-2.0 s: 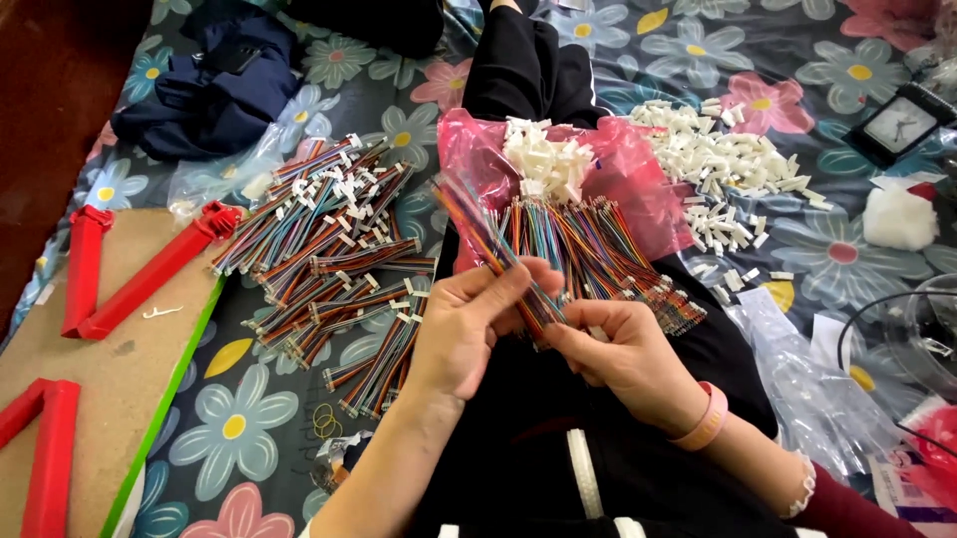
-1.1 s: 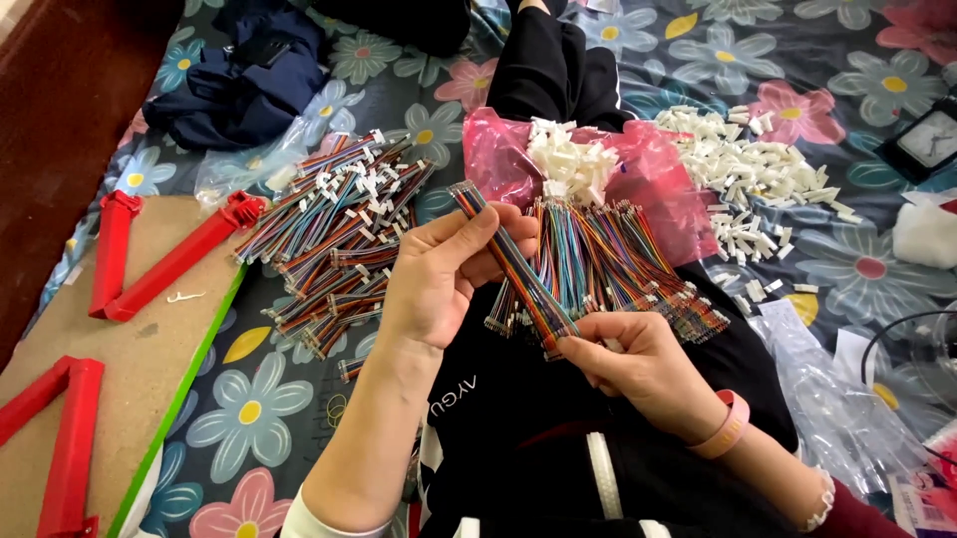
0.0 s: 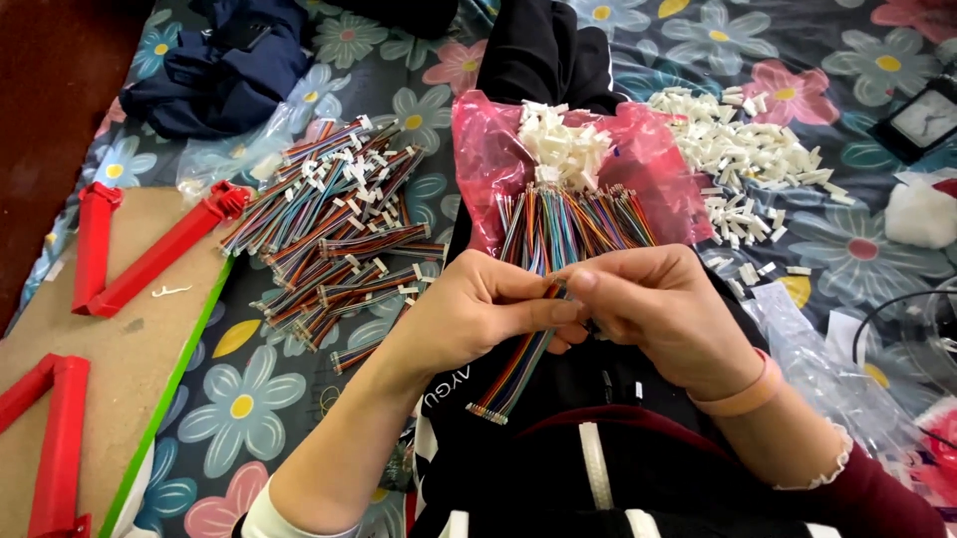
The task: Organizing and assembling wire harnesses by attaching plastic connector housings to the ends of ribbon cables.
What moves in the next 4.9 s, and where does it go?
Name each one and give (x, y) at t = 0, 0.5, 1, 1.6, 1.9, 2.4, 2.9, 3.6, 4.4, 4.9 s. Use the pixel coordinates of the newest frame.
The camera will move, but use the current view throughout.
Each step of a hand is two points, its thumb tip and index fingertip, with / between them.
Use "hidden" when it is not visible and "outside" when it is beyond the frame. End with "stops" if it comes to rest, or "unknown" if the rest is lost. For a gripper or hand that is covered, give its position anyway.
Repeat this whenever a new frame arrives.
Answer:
multicolored ribbon cable: (526, 353) (532, 360) (520, 337) (525, 335) (515, 336) (491, 359) (485, 380) (480, 381) (478, 369) (475, 368)
handful of white connector housings: hidden hidden (637, 340) (634, 344) (631, 311) (624, 341) (615, 377) (634, 374) (633, 372) (615, 335)
left hand: (577, 315)/(588, 313) (592, 321)/(593, 326) (571, 287)/(579, 287) (569, 289)/(577, 289) (558, 282)/(568, 285) (548, 323)/(554, 329) (559, 366)/(565, 367) (550, 371)/(553, 378) (547, 364)/(546, 375) (544, 361)/(544, 367)
right hand: (581, 276)/(557, 274) (565, 268)/(552, 280) (602, 238)/(565, 269) (583, 262)/(564, 273) (597, 251)/(563, 244) (581, 308)/(556, 280) (557, 348)/(534, 325) (575, 350)/(556, 327) (577, 351)/(555, 323) (569, 347)/(549, 323)

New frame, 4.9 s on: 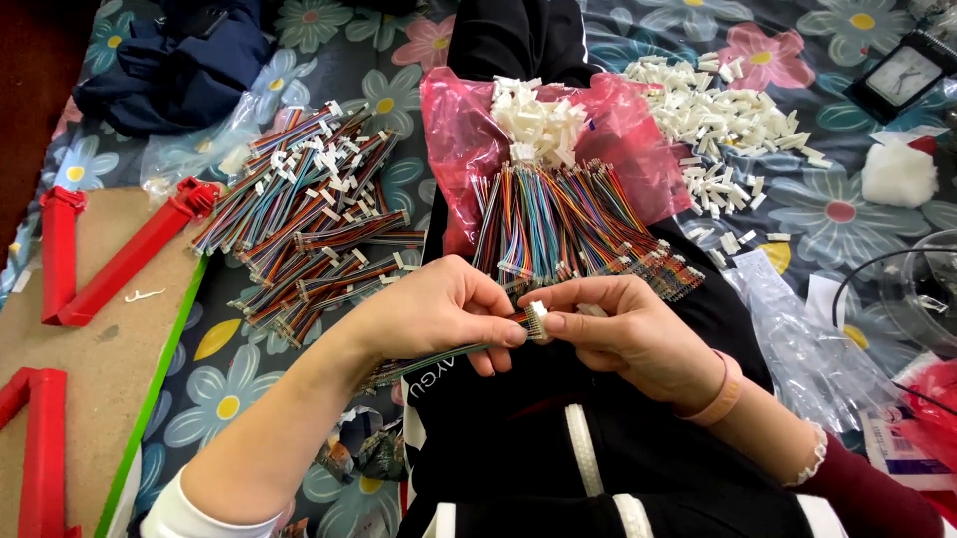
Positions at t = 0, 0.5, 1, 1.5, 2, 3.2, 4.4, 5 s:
multicolored ribbon cable: (452, 353) (451, 350) (452, 351) (459, 360) (480, 344) (502, 308) (515, 319) (516, 312)
left hand: (521, 342)/(521, 347) (520, 343)/(523, 347) (521, 338)/(523, 345) (518, 329)/(527, 346) (503, 327)/(499, 356) (524, 317)/(522, 333) (513, 310)/(504, 322) (511, 301)/(503, 313)
right hand: (546, 326)/(526, 303) (548, 335)/(536, 321) (545, 329)/(535, 315) (542, 316)/(538, 305) (528, 321)/(521, 318) (548, 307)/(544, 301) (542, 312)/(541, 312) (536, 305)/(533, 305)

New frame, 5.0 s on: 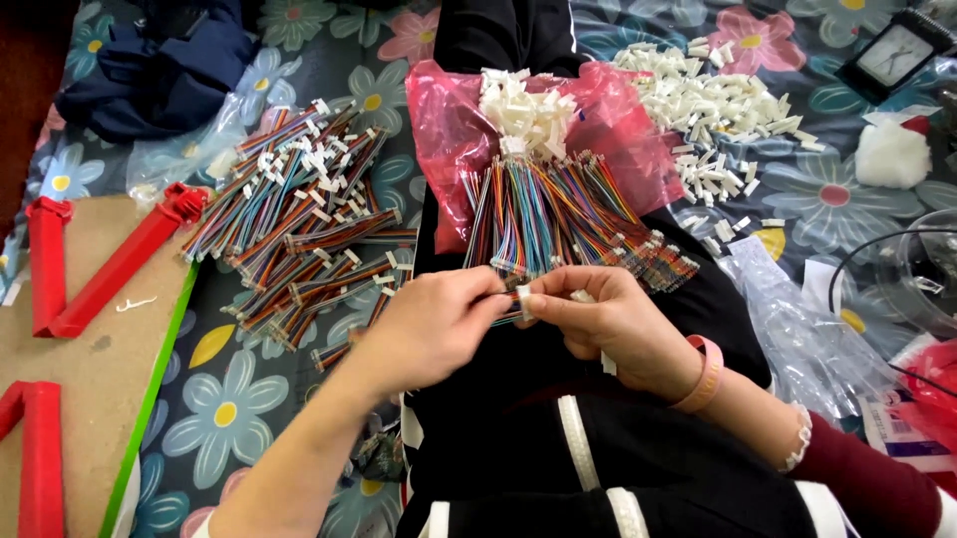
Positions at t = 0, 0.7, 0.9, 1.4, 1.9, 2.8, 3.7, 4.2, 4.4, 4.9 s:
multicolored ribbon cable: hidden hidden hidden (531, 178) (435, 213) (506, 220) (502, 232) (485, 241) (490, 247) (486, 352)
handful of white connector housings: (583, 299) (678, 316) (697, 317) (621, 324) (607, 311) (602, 328) (594, 324) (582, 333) (577, 343) (617, 283)
left hand: (500, 301)/(493, 313) (586, 263)/(580, 240) (604, 263)/(596, 243) (489, 167)/(516, 164) (348, 146)/(377, 159) (545, 256)/(544, 275) (510, 205)/(531, 195) (460, 171)/(490, 183) (466, 164)/(501, 153) (556, 307)/(566, 315)
right hand: (525, 304)/(523, 303) (666, 252)/(652, 271) (685, 248)/(648, 239) (583, 266)/(528, 284) (565, 261)/(512, 274) (564, 284)/(557, 321) (541, 325)/(548, 355) (525, 333)/(498, 339) (515, 357)/(489, 356) (549, 272)/(534, 271)

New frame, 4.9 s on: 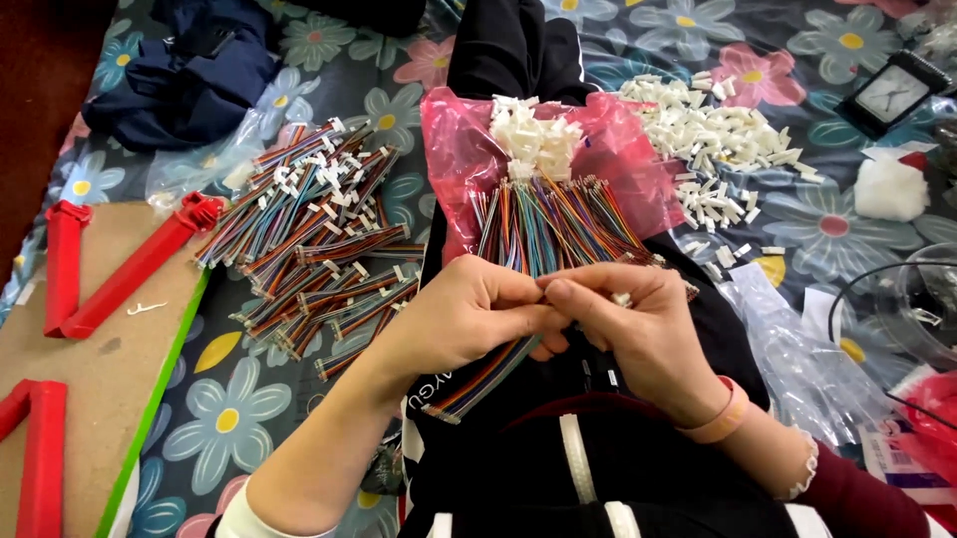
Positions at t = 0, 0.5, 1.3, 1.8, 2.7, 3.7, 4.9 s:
multicolored ribbon cable: (493, 363) (502, 364) (497, 360) (497, 358) (481, 379) (461, 372) (451, 365)
handful of white connector housings: (621, 300) (623, 295) (622, 296) (612, 314) (605, 349) (609, 352) (585, 322)
left hand: (562, 321)/(572, 329) (563, 321)/(566, 321) (558, 311)/(559, 316) (553, 311)/(552, 318) (540, 347)/(547, 354) (527, 357)/(528, 369) (520, 354)/(516, 363)
right hand: (556, 288)/(541, 286) (572, 273)/(558, 299) (568, 280)/(548, 288) (594, 259)/(546, 279) (553, 320)/(527, 297) (557, 327)/(541, 321) (546, 335)/(530, 314)

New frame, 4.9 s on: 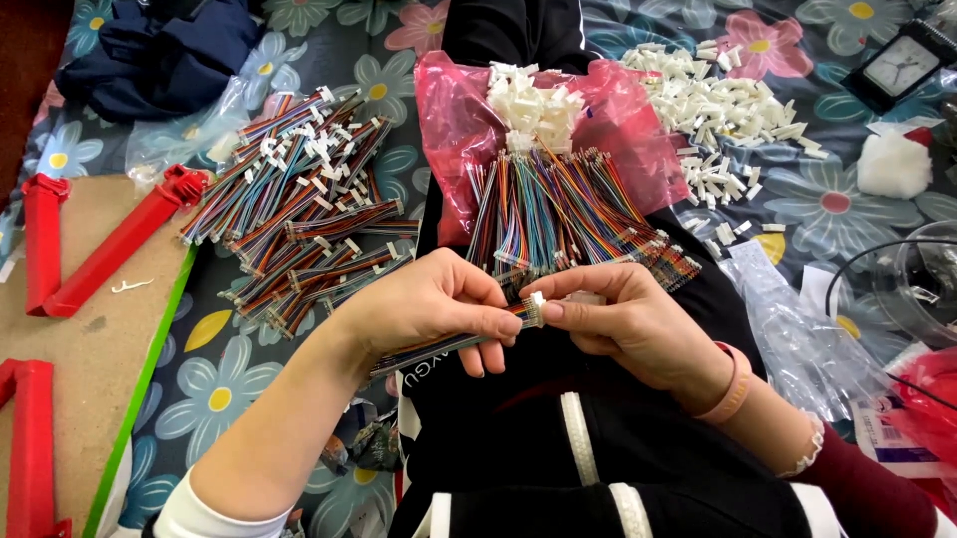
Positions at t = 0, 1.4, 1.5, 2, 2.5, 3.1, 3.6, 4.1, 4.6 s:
multicolored ribbon cable: (449, 344) (453, 343) (457, 343) (457, 347) (479, 340) (506, 294) (501, 304) (459, 292) (461, 289)
white plastic connector housing: (537, 305) (537, 309) (538, 305) (539, 304) (539, 307) (542, 284) (550, 283) stops
handful of white connector housings: (586, 300) (587, 302) (587, 298) (588, 299) (584, 303) (590, 284) (595, 283) (595, 277) hidden
left hand: (520, 333)/(515, 342) (521, 329)/(517, 338) (521, 325)/(522, 336) (521, 323)/(530, 341) (521, 323)/(528, 350) (528, 302)/(522, 325) (530, 304)/(540, 286) (520, 295)/(532, 282) (530, 292)/(539, 275)
right hand: (546, 314)/(530, 292) (539, 314)/(536, 309) (538, 311)/(537, 304) (543, 311)/(542, 304) (538, 311)/(540, 304) (549, 289)/(547, 287) (552, 284)/(548, 284) (560, 276)/(551, 276) (558, 276)/(554, 277)

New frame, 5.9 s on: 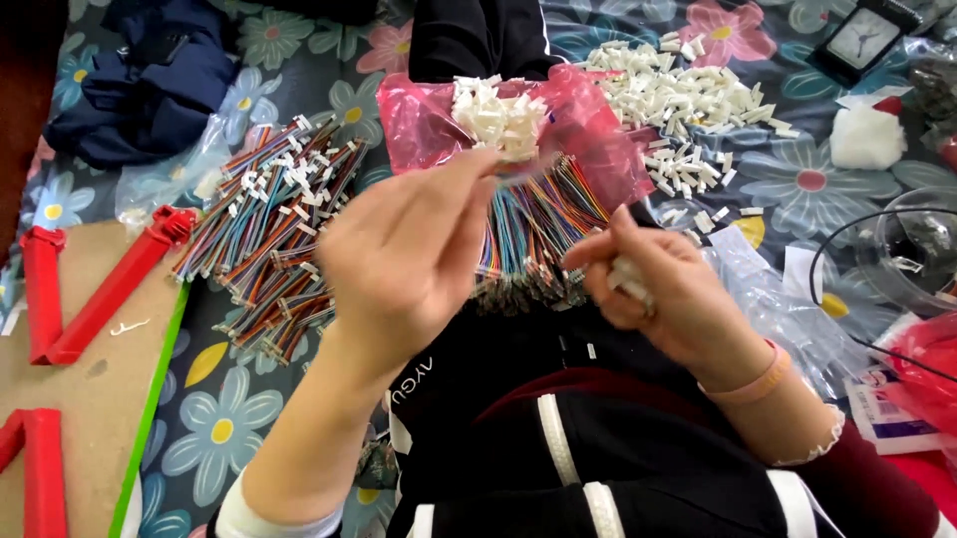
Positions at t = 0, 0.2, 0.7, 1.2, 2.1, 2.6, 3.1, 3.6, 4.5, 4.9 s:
multicolored ribbon cable: (523, 169) (521, 179) (516, 196) (468, 221) (455, 243) (444, 361) (460, 369) stops
white plastic connector housing: (370, 259) (346, 255) stops
handful of white connector housings: (630, 284) (607, 318) hidden hidden hidden hidden hidden hidden hidden hidden
left hand: (492, 187)/(487, 155) (553, 313)/(558, 276) (519, 306)/(538, 302) (523, 298)/(504, 302) (446, 212)/(468, 208) (498, 314)/(500, 327) (515, 320)/(518, 315) (515, 310)/(520, 316) (524, 313)/(524, 315) (510, 296)/(520, 300)
right hand: (618, 213)/(566, 264) (569, 264)/(566, 317) (539, 314)/(542, 329) (531, 312)/(535, 339) (503, 336)/(500, 359) (512, 271)/(496, 308) (520, 268)/(504, 286) (525, 259)/(513, 289) (514, 261)/(502, 302) (536, 264)/(517, 281)

